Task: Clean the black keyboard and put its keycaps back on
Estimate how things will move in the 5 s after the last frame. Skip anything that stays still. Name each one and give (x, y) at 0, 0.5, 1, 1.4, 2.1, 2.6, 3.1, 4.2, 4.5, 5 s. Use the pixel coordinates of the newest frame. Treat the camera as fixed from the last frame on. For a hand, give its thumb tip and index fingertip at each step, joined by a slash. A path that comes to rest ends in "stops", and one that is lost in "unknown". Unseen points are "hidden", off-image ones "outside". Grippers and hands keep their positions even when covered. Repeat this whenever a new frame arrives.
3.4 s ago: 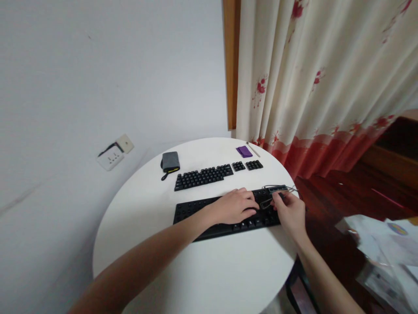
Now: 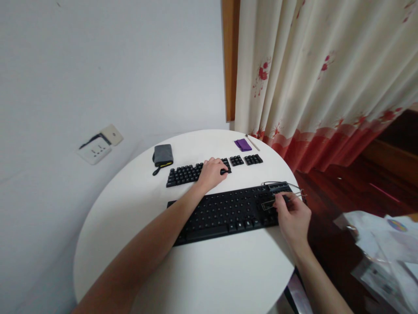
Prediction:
black keyboard: (227, 214) (227, 214) (232, 214) (224, 215) (201, 220) (197, 222) stops
wire keycap puller: (283, 199) (284, 199) (303, 195) (292, 202) (274, 195) (274, 198) (245, 206) (244, 199) (246, 196) (265, 186)
small black keycap: hidden hidden hidden hidden hidden hidden hidden (230, 210) (233, 200) (239, 185)
left hand: (226, 172)/(228, 172) (222, 158)/(224, 159) (204, 221)/(207, 184) (190, 250)/(202, 200) (206, 207)/(215, 198) (235, 231)/(238, 220) (235, 228)/(236, 219) (232, 212)/(236, 201) (235, 212)/(240, 207) (241, 188)/(241, 185)
right hand: (277, 194)/(276, 197) (278, 194)/(276, 197) (302, 187)/(295, 193) (290, 192)/(284, 197) (278, 187)/(270, 188) (275, 190)/(270, 193) (240, 208)/(240, 213) (240, 199)/(239, 205) (242, 198)/(240, 202) (264, 184)/(259, 194)

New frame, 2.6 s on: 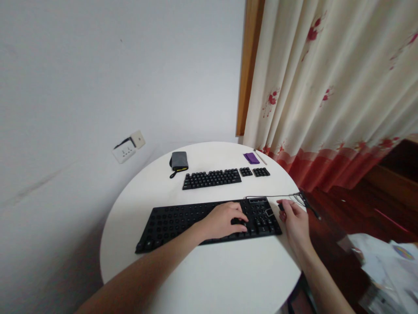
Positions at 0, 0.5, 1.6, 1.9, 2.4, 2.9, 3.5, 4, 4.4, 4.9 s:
wire keycap puller: (282, 207) (257, 209) (255, 204) (257, 202) (275, 194) (279, 193) (278, 195) (279, 194) (289, 193) (271, 207)
small black keycap: hidden hidden (244, 212) (247, 204) (251, 191) (248, 176) stops
left hand: (247, 232)/(249, 223) (246, 230)/(247, 223) (244, 216)/(249, 205) (248, 215)/(252, 211) (253, 195)/(253, 191) (251, 180)/(250, 177) (251, 181)/(249, 178) (251, 182)/(249, 177) (241, 170)/(242, 172) (253, 207)/(257, 211)
right hand: (283, 199)/(278, 202) (253, 210)/(252, 215) (253, 203)/(251, 209) (254, 202)/(252, 207) (275, 191)/(270, 200) (279, 191)/(272, 199) (278, 191)/(271, 199) (278, 191)/(272, 199) (290, 191)/(282, 197) (267, 207)/(265, 211)

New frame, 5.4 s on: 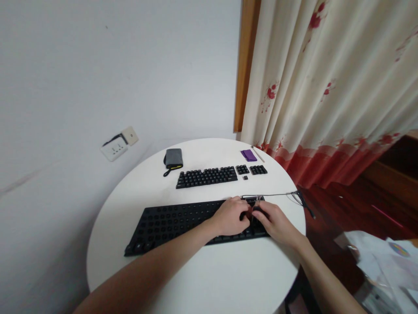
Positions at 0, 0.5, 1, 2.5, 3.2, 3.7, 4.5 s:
wire keycap puller: (256, 208) (260, 217) (260, 204) (287, 198) stops
small black keycap: hidden hidden (257, 218) (260, 211) (257, 176) stops
left hand: (248, 217)/(250, 220) (259, 229)/(251, 222) (257, 226)/(252, 222) (261, 213)/(261, 208) (258, 177)/(257, 177) (259, 177)/(256, 176) (258, 178)/(256, 171)
right hand: (253, 211)/(254, 217) (255, 218)/(256, 224) (257, 204)/(258, 213) (288, 194)/(283, 205) stops

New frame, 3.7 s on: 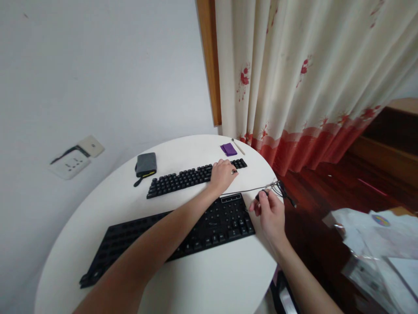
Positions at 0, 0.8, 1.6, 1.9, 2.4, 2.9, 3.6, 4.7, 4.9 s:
wire keycap puller: (262, 194) (260, 194) (259, 195) (243, 209) (238, 207) (258, 194) (258, 195) (270, 191) (271, 192)
small black keycap: hidden hidden hidden hidden hidden (243, 203) hidden (254, 185) (243, 171)
left hand: (237, 173)/(235, 172) (237, 174)/(233, 168) (225, 178)/(232, 180) (234, 201)/(243, 206) (232, 199)/(241, 203) (244, 210)/(242, 199) (242, 203)/(245, 201) (257, 187)/(256, 184) (248, 175)/(246, 173)
right hand: (260, 191)/(258, 203) (258, 191)/(257, 202) (256, 194)/(254, 203) (239, 211)/(239, 217) (235, 211)/(237, 220) (257, 194)/(255, 202) (254, 193)/(250, 197) (265, 189)/(260, 202) (265, 189)/(259, 202)

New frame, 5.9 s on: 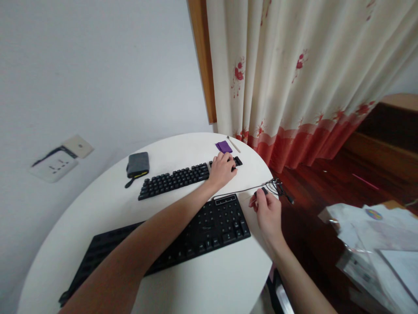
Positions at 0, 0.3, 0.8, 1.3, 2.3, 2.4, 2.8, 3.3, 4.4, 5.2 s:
wire keycap puller: (263, 191) (263, 191) (253, 195) (236, 208) (238, 207) (239, 206) (249, 196) (251, 197) (254, 195) (257, 193)
small black keycap: hidden hidden hidden hidden hidden hidden (231, 198) (233, 196) (236, 198) (238, 170)
left hand: (235, 169)/(234, 169) (230, 167)/(230, 158) (226, 194)/(231, 196) (228, 197)/(234, 198) (228, 198)/(235, 199) (228, 198)/(234, 199) (237, 205)/(236, 195) (234, 201)/(236, 195) (235, 202)/(242, 199) (242, 174)/(240, 172)
right hand: (258, 188)/(252, 204) (258, 188)/(253, 203) (249, 196)/(243, 202) (236, 211)/(232, 212) (235, 211)/(239, 218) (235, 209)/(241, 217) (245, 198)/(246, 204) (246, 196)/(245, 194) (248, 194)/(247, 194) (252, 190)/(250, 193)

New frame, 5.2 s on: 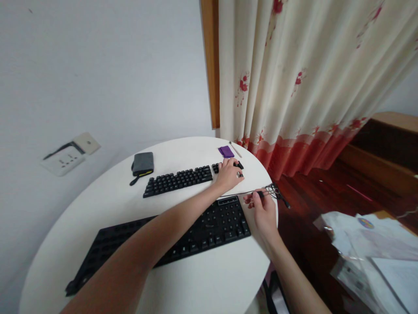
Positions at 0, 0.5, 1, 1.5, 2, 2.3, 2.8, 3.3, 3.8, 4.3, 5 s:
wire keycap puller: (258, 194) (258, 195) (257, 195) (258, 195) (260, 195) (261, 194) (247, 204) (245, 210) (247, 224) (247, 202) (246, 189)
oblong black keycap: hidden hidden hidden hidden hidden hidden (244, 230) (244, 230) (244, 230) (245, 227) (235, 201)
left hand: (243, 178)/(242, 176) (242, 173)/(242, 161) (240, 172)/(241, 160) (217, 155)/(221, 150) (222, 191)/(224, 197) (228, 196)/(232, 198) (231, 203)/(237, 200) (232, 203)/(237, 199) (232, 202)/(239, 200) (232, 203)/(238, 201) (238, 209)/(238, 195)
right hand: (254, 191)/(252, 195) (253, 192)/(251, 195) (253, 191)/(250, 196) (254, 193)/(254, 194) (256, 192)/(256, 195) (258, 192)/(255, 197) (244, 203)/(246, 211) (240, 214)/(244, 222) (243, 227)/(241, 233) (244, 202)/(246, 214) (244, 189)/(241, 193)

